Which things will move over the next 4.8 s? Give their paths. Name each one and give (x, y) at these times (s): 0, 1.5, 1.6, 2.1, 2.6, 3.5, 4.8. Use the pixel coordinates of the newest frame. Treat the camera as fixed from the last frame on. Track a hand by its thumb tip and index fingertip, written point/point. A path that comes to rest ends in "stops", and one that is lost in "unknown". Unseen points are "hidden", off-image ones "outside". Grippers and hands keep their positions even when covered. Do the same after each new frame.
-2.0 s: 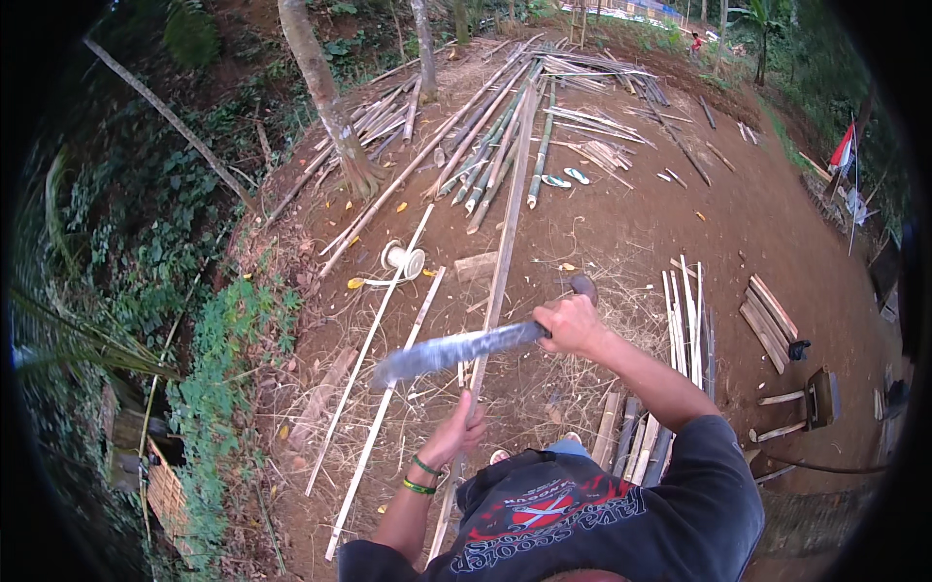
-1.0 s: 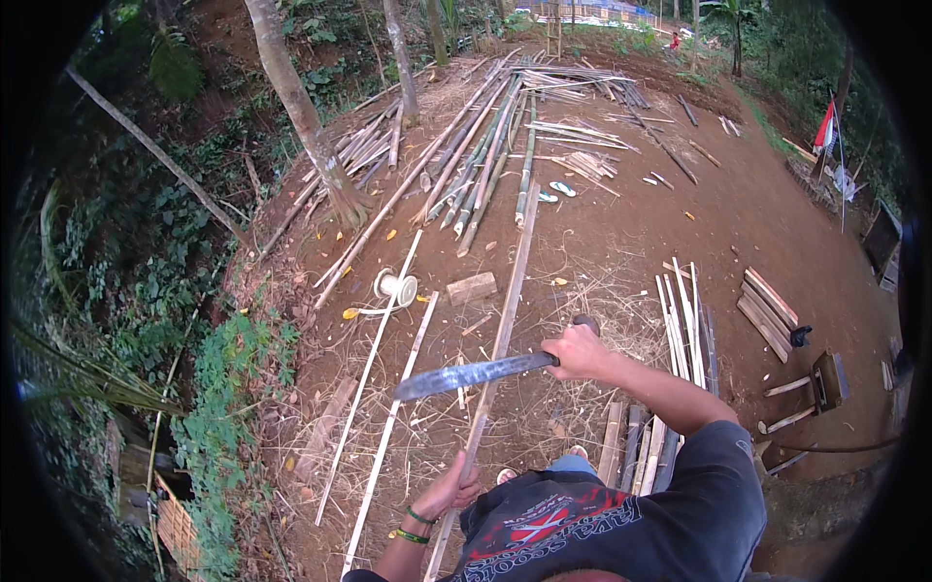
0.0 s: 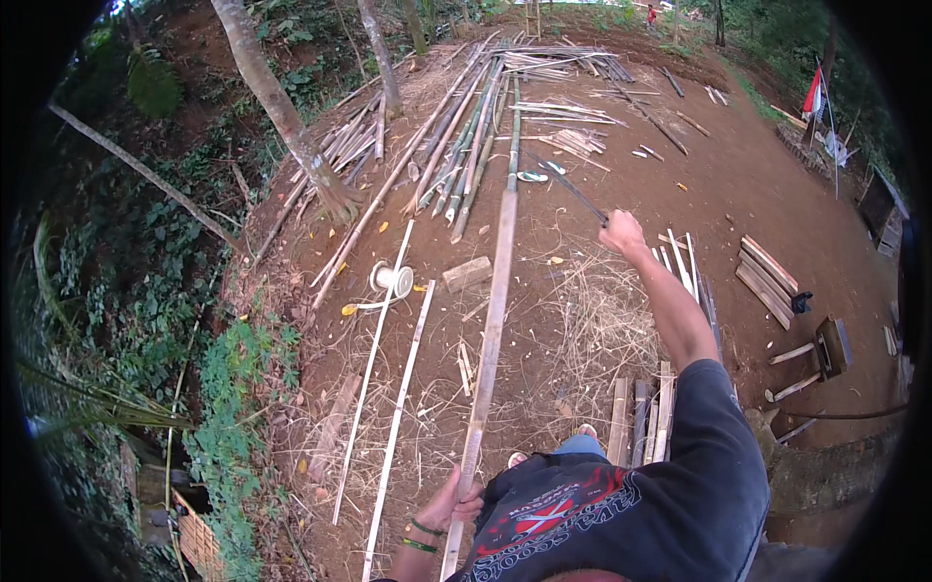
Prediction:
machete with wooden handle: (578, 196) (508, 253) (507, 257) (508, 265) (542, 270) (498, 285) (504, 336)
long bamboo slat with dark back: (482, 396) (476, 380) (475, 379) (478, 393) (474, 381) (470, 396) (358, 286)
left hand: (452, 463)/(463, 496) (479, 434)/(483, 452) (478, 433)/(482, 450) (481, 456)/(487, 473) (472, 445)/(469, 446) (457, 507)/(453, 505) (342, 339)/(339, 355)
right hand: (607, 228)/(610, 227) (562, 265)/(569, 257) (564, 260)/(568, 252) (560, 257)/(562, 251) (534, 307)/(534, 316) (473, 328)/(479, 328) (504, 351)/(510, 356)

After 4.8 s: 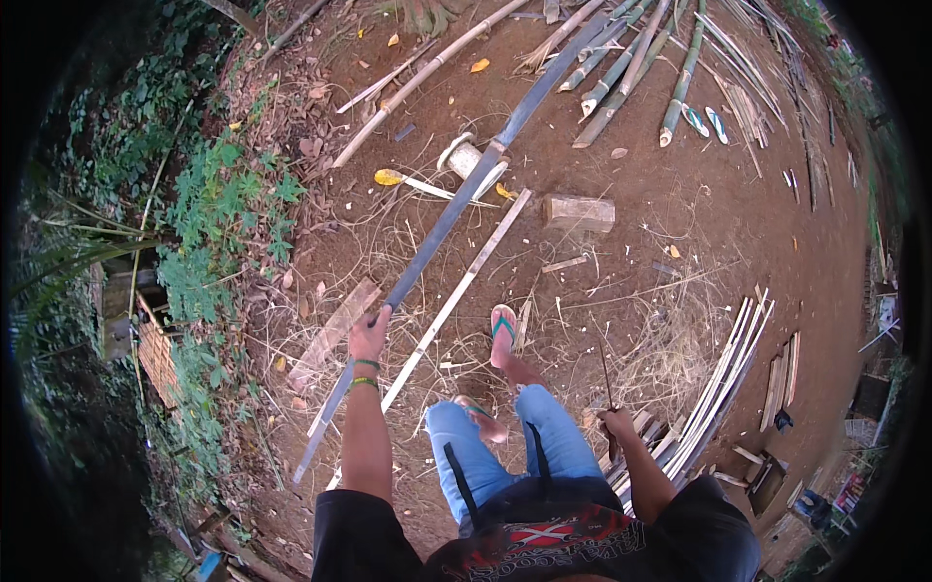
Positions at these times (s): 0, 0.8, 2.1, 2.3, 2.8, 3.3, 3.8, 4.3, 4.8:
machete with wooden handle: (609, 390) (528, 298) (584, 303) (630, 387) (689, 527) (711, 532) (734, 546) hidden hidden
long bamboo slat with dark back: (444, 226) (448, 388) stops
long bamboo slat with pale face: (434, 327) (434, 327) (474, 312) (433, 275) hidden hidden (797, 540) outside outside
left hand: (388, 309)/(376, 324) (438, 288)/(426, 280) (440, 369)/(427, 371) (430, 416)/(419, 423) unknown
right hand: (600, 415)/(603, 423) (517, 330)/(520, 334) (551, 351)/(560, 358) (601, 423)/(604, 431) (660, 534)/(655, 537) (679, 547)/(676, 549) (701, 567)/(697, 565) unknown

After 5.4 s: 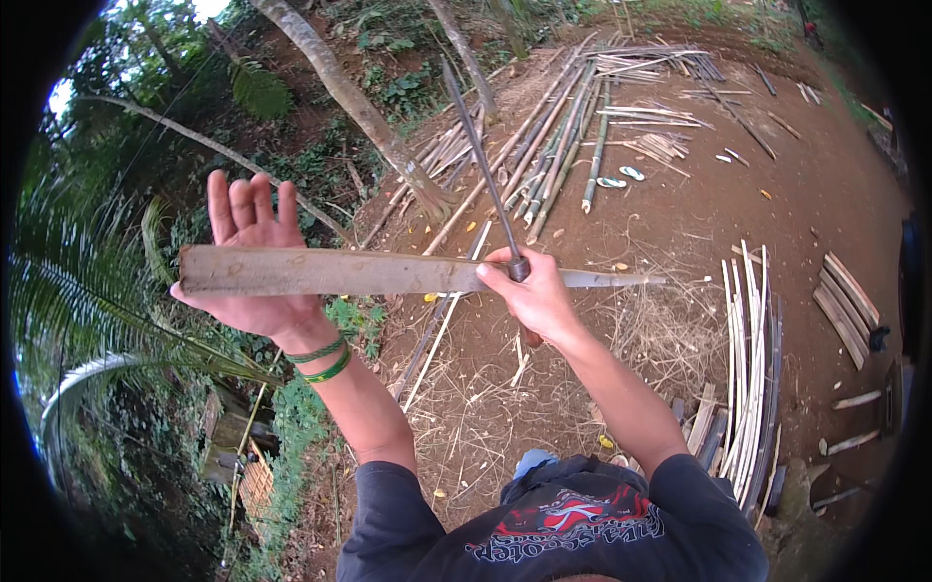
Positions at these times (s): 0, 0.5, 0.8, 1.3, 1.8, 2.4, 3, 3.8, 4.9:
machete with wooden handle: (497, 201) (480, 292) (554, 378) (588, 396) (481, 351) (457, 373) (424, 379) (506, 353) (396, 411)
long bamboo slat with pale face: (466, 275) (455, 335) (423, 323) (380, 313) (388, 338) (412, 374) (432, 367) (461, 339) (385, 368)
left hand: (177, 286)/(217, 176) (194, 348)/(238, 362) (198, 334)/(224, 339) (224, 331)/(264, 317) (297, 368)/(351, 338) (304, 409)/(344, 415) (316, 425)/(353, 431) (307, 422)/(342, 432) (304, 436)/(296, 405)
right hand: (481, 270)/(489, 270) (471, 355)/(488, 339) (535, 426)/(549, 434) (561, 458)/(572, 462) (481, 440)/(484, 451) (472, 430)/(488, 446) (466, 433)/(481, 450) (528, 401)/(540, 418) (437, 444)/(460, 457)

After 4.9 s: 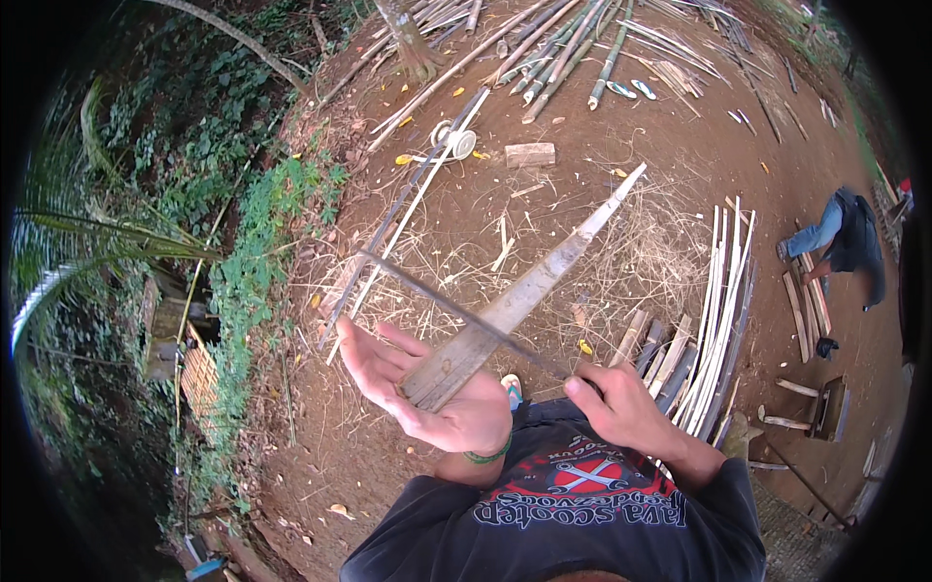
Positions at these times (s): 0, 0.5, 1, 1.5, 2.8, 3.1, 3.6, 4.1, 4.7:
machete with wooden handle: (484, 326) (446, 370) (456, 356) (455, 394) (499, 345) (545, 295) (521, 322) (600, 244) (569, 239)
long bamboo slat with pale face: (546, 274) (508, 298) (548, 294) (585, 295) (609, 261) (610, 252) (623, 238) (624, 235) (603, 250)
left hand: (377, 411)/(337, 341) (406, 427)/(324, 390) (431, 433)/(336, 403) (469, 472)/(360, 438) (477, 461)/(344, 442) (472, 475)/(350, 423) (476, 447)/(351, 404) (364, 418)/(430, 367) (391, 450)/(444, 334)
right hand: (570, 383)/(582, 394) (548, 411)/(570, 414) (562, 409)/(577, 410) (576, 423)/(586, 420) (591, 384)/(594, 386) (610, 344)/(613, 364) (603, 340)/(607, 352) (623, 285)/(623, 317) (588, 328)/(572, 370)

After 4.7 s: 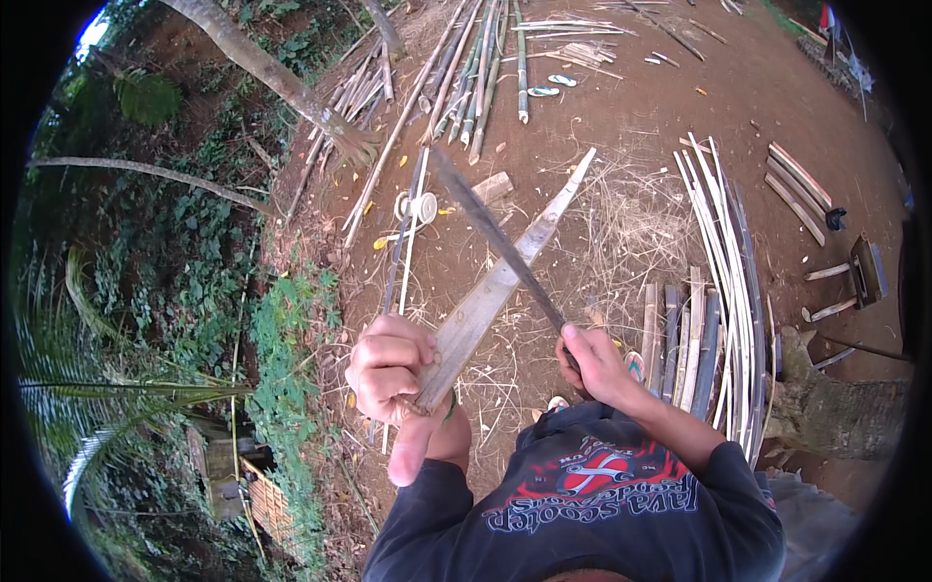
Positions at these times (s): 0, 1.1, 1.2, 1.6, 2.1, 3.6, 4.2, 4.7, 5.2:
machete with wooden handle: (515, 262) (502, 253) (520, 250) (553, 287) (536, 333) (474, 337) (472, 332) (439, 364) (456, 358)
long bamboo slat with pale face: (511, 265) (499, 307) (513, 307) (536, 324) (505, 322) (467, 331) (467, 305) (461, 317) (462, 317)
left hand: (397, 488)/(411, 385) (421, 479)/(407, 403) (449, 461)/(424, 412) (475, 446)/(456, 428) (452, 428)/(406, 418) (405, 399)/(363, 393) (386, 384)/(351, 385) stops
right hand: (566, 330)/(571, 373) (520, 302)/(495, 322) (539, 302)/(510, 323) (591, 328)/(572, 354) (571, 356)/(573, 386) (514, 360)/(520, 395) (508, 359)/(512, 393) (486, 383)/(492, 419) (478, 383)/(483, 420)

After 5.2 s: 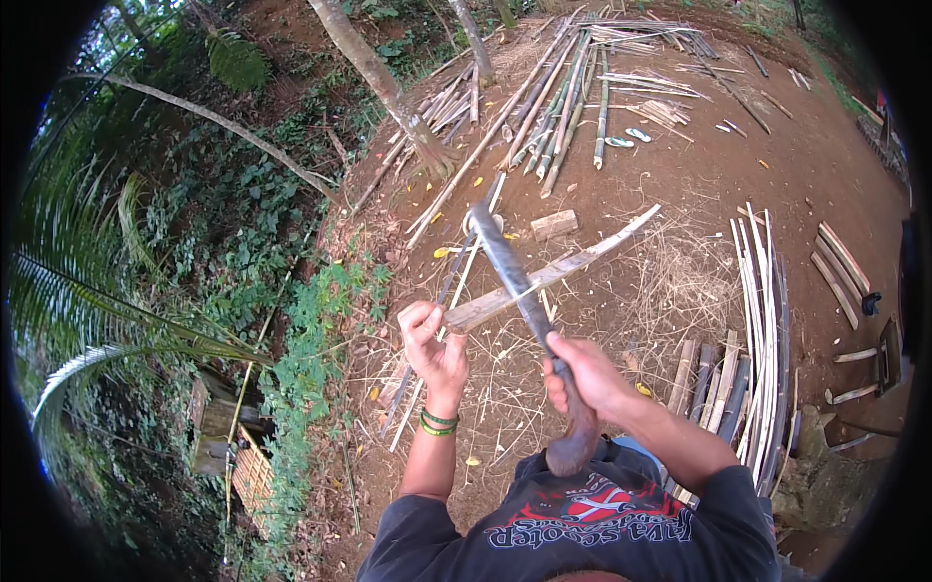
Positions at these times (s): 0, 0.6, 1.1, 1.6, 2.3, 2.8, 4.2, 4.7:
machete with wooden handle: (533, 313) (502, 328) (506, 310) (507, 271) (469, 290) (465, 297) (488, 304) (565, 296)
long bamboo slat with pale face: (548, 275) (547, 275) (547, 272) (551, 251) (566, 252) (560, 249) (590, 251) (634, 262)
left hand: (467, 326)/(436, 314) (462, 324)/(434, 314) (466, 323)/(434, 311) (467, 301)/(445, 299) (492, 302)/(473, 296) (494, 297)/(476, 289) (528, 307)/(510, 299) (558, 318)/(543, 316)
right hand: (547, 339)/(543, 376) (529, 342)/(526, 384) (525, 336)/(519, 375) (551, 353)/(548, 314) (538, 358)/(542, 317) (553, 355)/(552, 317) (590, 365)/(591, 335) (631, 354)/(646, 342)

